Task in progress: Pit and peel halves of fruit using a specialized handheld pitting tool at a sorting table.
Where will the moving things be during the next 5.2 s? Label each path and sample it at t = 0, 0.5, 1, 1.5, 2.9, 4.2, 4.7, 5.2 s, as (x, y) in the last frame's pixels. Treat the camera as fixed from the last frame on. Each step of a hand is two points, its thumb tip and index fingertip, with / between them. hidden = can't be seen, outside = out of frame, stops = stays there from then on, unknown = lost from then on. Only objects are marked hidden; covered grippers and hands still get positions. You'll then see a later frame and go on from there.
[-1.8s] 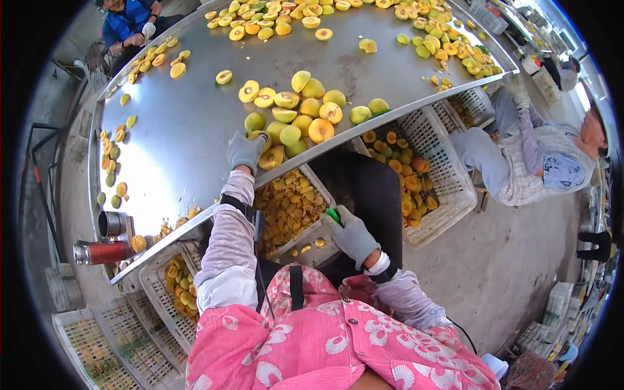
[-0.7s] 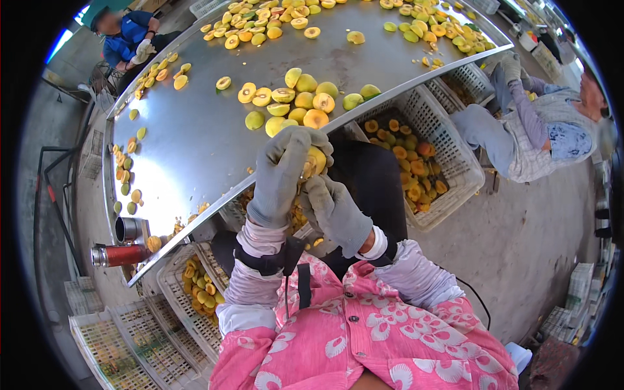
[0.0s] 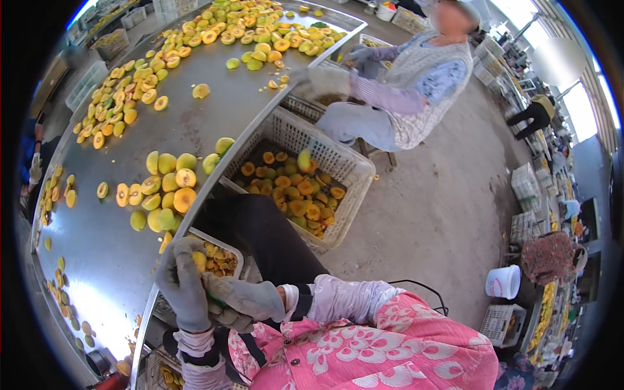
green-handled pitting tool: (213, 300) (209, 302) (190, 328) (200, 274) (185, 316) (199, 298) (199, 281) (199, 265)
yellow peach half: (198, 261) (197, 280) (165, 309) hidden hidden hidden hidden hidden
yellow peach half: (166, 241) (166, 241) (166, 241) (166, 241) (172, 312) outside hidden hidden
green-skinned peach half: (137, 220) (137, 220) (137, 220) (137, 220) (137, 220) (137, 220) (149, 217) (161, 254)
left hand: (184, 246)/(201, 255) (174, 264)/(195, 270) (141, 307)/(154, 293) (143, 327)/(140, 323) (139, 322)/(154, 299) (125, 359)/(124, 358) (152, 218)/(144, 206) (150, 248)/(158, 239)
right hand: (210, 276)/(222, 311) (201, 285)/(218, 318) (186, 321)/(206, 333) (196, 280)/(208, 269) (188, 324)/(192, 323) (193, 288)/(208, 311) (220, 260)/(221, 270) (200, 275)/(193, 274)

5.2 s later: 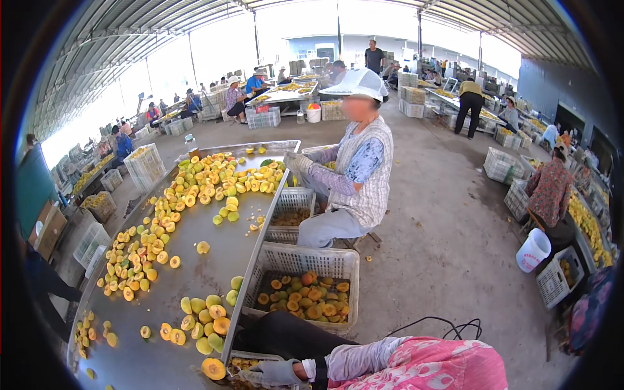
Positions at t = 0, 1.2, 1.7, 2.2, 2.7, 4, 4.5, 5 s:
green-handled pitting tool: (248, 370) (428, 199) (446, 180) (399, 239) (327, 306) outside outside outside
green-skinned peach half: (214, 369) (260, 365) hidden hidden hidden outside outside outside
left hand: (204, 366)/(208, 360) (244, 361)/(262, 357) (192, 366)/(185, 365) (207, 375)/(201, 379) (209, 376)/(200, 377) outside/(233, 388) outside outside/(240, 387)
right hand: (250, 376)/(245, 379) (430, 181)/(422, 190) (441, 171)/(439, 180) (389, 244)/(389, 245) (326, 315)/(323, 306) outside outside outside

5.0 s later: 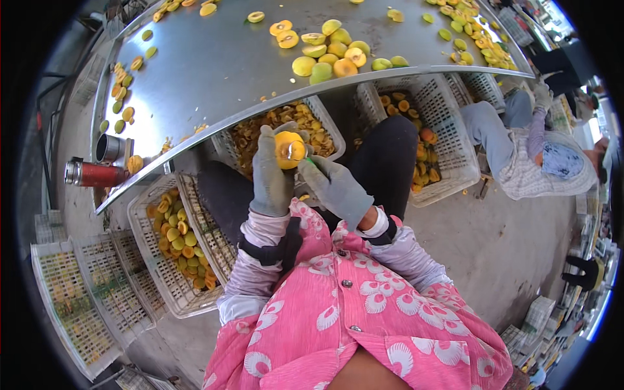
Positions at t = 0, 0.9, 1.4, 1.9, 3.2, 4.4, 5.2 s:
green-handled pitting tool: (306, 160) (295, 167) (297, 173) (281, 150) (303, 116) (296, 156) (298, 137)
green-skinned peach half: (289, 149) (293, 148) (295, 144) (211, 157) hidden hidden hidden
pale yellow peach half: (304, 66) (304, 66) (304, 66) (304, 66) (295, 98) (300, 125) hidden
left hand: (259, 130)/(293, 126) (277, 122)/(302, 127) (283, 117)/(302, 129) (198, 148)/(203, 141) (266, 81)/(294, 80) (290, 96)/(311, 108) (325, 79)/(323, 64)
right hand: (303, 166)/(299, 170) (296, 163)/(289, 186) (301, 153)/(303, 190) (284, 135)/(290, 166) (303, 118)/(296, 136) (305, 138)/(304, 180) (295, 139)/(307, 145)

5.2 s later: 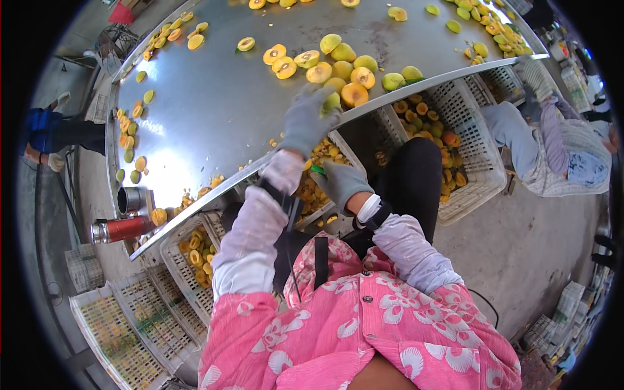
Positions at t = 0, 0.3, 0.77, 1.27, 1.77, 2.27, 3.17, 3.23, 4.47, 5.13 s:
green-handled pitting tool: (317, 170) (324, 163) (307, 173) (307, 201) (309, 241) (298, 177) (326, 149) (320, 153) (306, 187) (308, 202)
green-skinned peach half: (331, 100) (299, 107) (296, 162) (302, 204) (301, 213) hidden hidden hidden hidden hidden
yellow peach half: (284, 67) (284, 67) (284, 67) (284, 67) (284, 67) (284, 67) (302, 117) (305, 133) (295, 190) (310, 180)
left hand: (336, 107)/(331, 90) (293, 94)/(294, 92) (267, 138)/(301, 137) (274, 163)/(309, 160) (276, 173)/(305, 192) (189, 232)/(184, 233) (292, 109)/(300, 111) (296, 121)/(305, 122) (267, 164)/(303, 160) (295, 156)/(311, 152)
right hand: (314, 174)/(328, 175) (321, 166)/(332, 165) (309, 182)/(302, 190) (307, 205)/(299, 212) (314, 226)/(322, 263) (293, 184)/(300, 193) (322, 158)/(315, 150) (318, 159)/(311, 153) (310, 194)/(307, 201) (311, 216)/(309, 199)

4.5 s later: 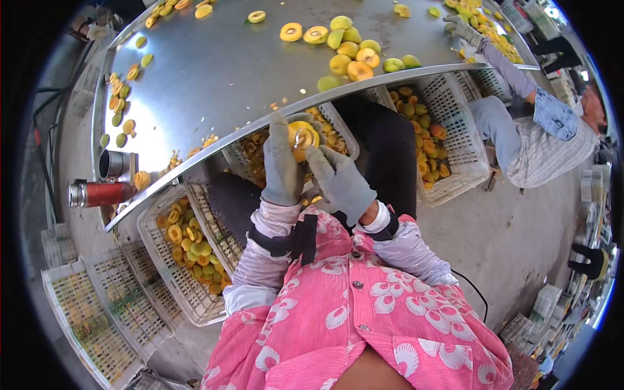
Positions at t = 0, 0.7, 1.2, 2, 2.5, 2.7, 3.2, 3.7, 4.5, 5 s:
green-handled pitting tool: (306, 147) (308, 160) (309, 171) (300, 140) (348, 135) (346, 112) (325, 119) (302, 142) (307, 147) (310, 144)
yellow peach half: (302, 139) (321, 127) (323, 132) hidden hidden hidden hidden hidden hidden hidden
orange-yellow peach half: (291, 32) (291, 32) (291, 32) (291, 32) (299, 35) (298, 61) (294, 110) (296, 132) (312, 135) (323, 131)
left hand: (272, 118)/(306, 120) (303, 110)/(317, 110) (304, 111)/(318, 131) (182, 147)/(171, 147) (300, 36)/(285, 28) (303, 61)/(298, 55) (275, 107)/(292, 99) (263, 123)/(291, 108) (281, 115)/(307, 111) (284, 112)/(314, 106)
right hand: (311, 153)/(305, 163) (308, 178)/(308, 160) (315, 150)/(306, 185) (295, 144)/(311, 148) (342, 137)/(345, 140) (339, 115)/(337, 119) (318, 124)/(308, 133) (306, 148)/(296, 156) (313, 150)/(298, 177) (313, 149)/(293, 166)

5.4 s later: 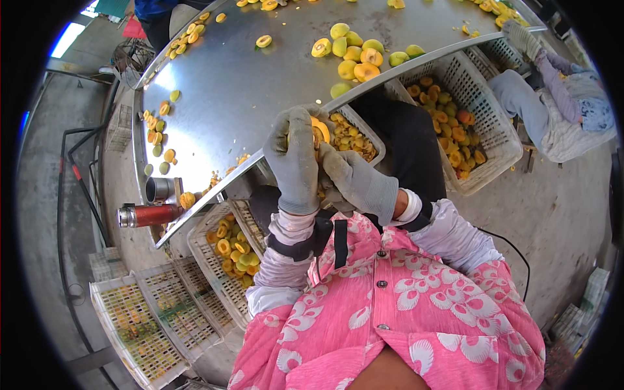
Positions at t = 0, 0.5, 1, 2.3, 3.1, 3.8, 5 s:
green-handled pitting tool: (322, 149) (333, 174) (334, 172) (376, 151) (348, 122) (324, 142) (353, 152)
yellow peach half: (321, 48) (321, 48) (321, 48) (319, 54) (326, 114) (314, 130) (346, 122)
left hand: (299, 112)/(321, 116) (311, 116)/(329, 128) (305, 116)/(324, 123) (318, 59)/(303, 42) (364, 140)/(318, 78) (273, 116)/(307, 106) (325, 109)/(346, 112)
right hand: (323, 150)/(323, 185) (332, 153)/(339, 196) (333, 152)/(344, 193) (369, 152)/(372, 156) (340, 135)/(336, 88) (334, 147)/(333, 146) (352, 135)/(355, 177)

